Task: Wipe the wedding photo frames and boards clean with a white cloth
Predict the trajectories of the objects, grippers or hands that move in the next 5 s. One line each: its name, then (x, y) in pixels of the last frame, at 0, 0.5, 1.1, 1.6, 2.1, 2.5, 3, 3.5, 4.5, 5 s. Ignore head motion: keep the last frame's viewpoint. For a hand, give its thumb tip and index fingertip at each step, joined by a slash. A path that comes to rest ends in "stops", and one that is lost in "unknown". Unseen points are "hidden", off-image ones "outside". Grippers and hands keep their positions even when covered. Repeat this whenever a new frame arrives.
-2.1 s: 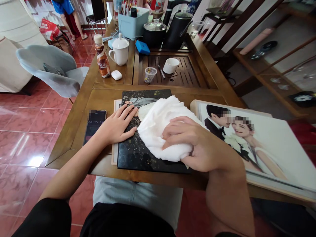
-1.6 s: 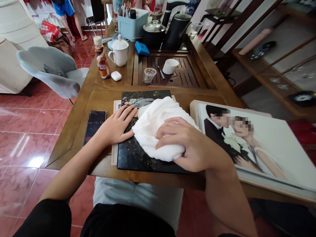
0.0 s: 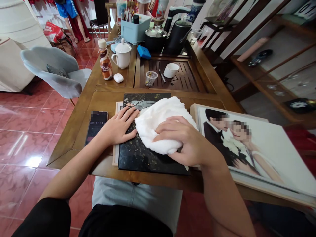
white cloth: (163, 124) (168, 119) (166, 121) (166, 121) (166, 121) (169, 119) (169, 119) (169, 119) (167, 121) (166, 121)
right hand: (169, 149)/(156, 146) (165, 141)/(154, 135) (167, 145)/(157, 142) (167, 145)/(156, 141) (166, 145)/(154, 140) (165, 140)/(156, 135) (166, 141)/(156, 136) (165, 141)/(155, 136) stops

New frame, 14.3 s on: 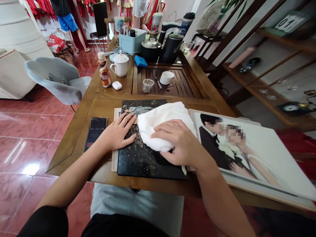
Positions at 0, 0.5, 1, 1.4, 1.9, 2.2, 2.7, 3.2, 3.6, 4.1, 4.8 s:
right hand: (162, 146)/(152, 141) (162, 145)/(153, 139) (163, 146)/(153, 141) (163, 146)/(153, 141) (164, 148)/(154, 144) (163, 152)/(151, 148) (162, 151)/(150, 146) (162, 147)/(152, 142) (163, 150)/(152, 146) (162, 147)/(151, 142) (160, 147)/(151, 142)

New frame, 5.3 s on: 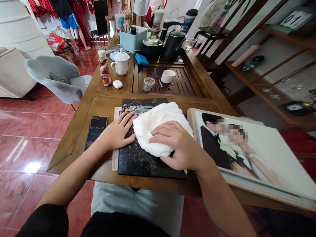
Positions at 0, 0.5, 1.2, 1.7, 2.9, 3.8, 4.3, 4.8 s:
white cloth: (161, 128) (167, 124) (177, 118) (180, 118) (165, 148) (159, 157) (238, 136) (231, 143)
right hand: (162, 151)/(151, 147) (162, 145)/(152, 138) (159, 132)/(155, 120) (159, 129)/(155, 118) (157, 173)/(146, 162) (151, 179)/(141, 170) (208, 156)/(200, 142) (214, 154)/(201, 137)

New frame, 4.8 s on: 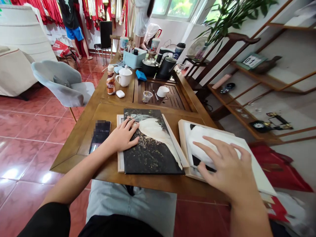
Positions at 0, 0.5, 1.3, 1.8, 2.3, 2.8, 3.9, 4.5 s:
white cloth: (213, 146) (221, 155) stops
dark wedding photo board with white back: (149, 140) (149, 140) (150, 140) (156, 139) (172, 137) (192, 134) (158, 146) (158, 147)
left hand: (139, 138)/(139, 124) (139, 138)/(139, 125) (140, 134)/(146, 131) (140, 131)/(148, 125) (136, 127)/(142, 114) (130, 115)/(138, 110) (132, 124)/(129, 128) (132, 126)/(129, 128)
right hand: (202, 157)/(192, 142) (149, 170)/(147, 155) (160, 164)/(150, 154) (165, 166)/(157, 152) unknown

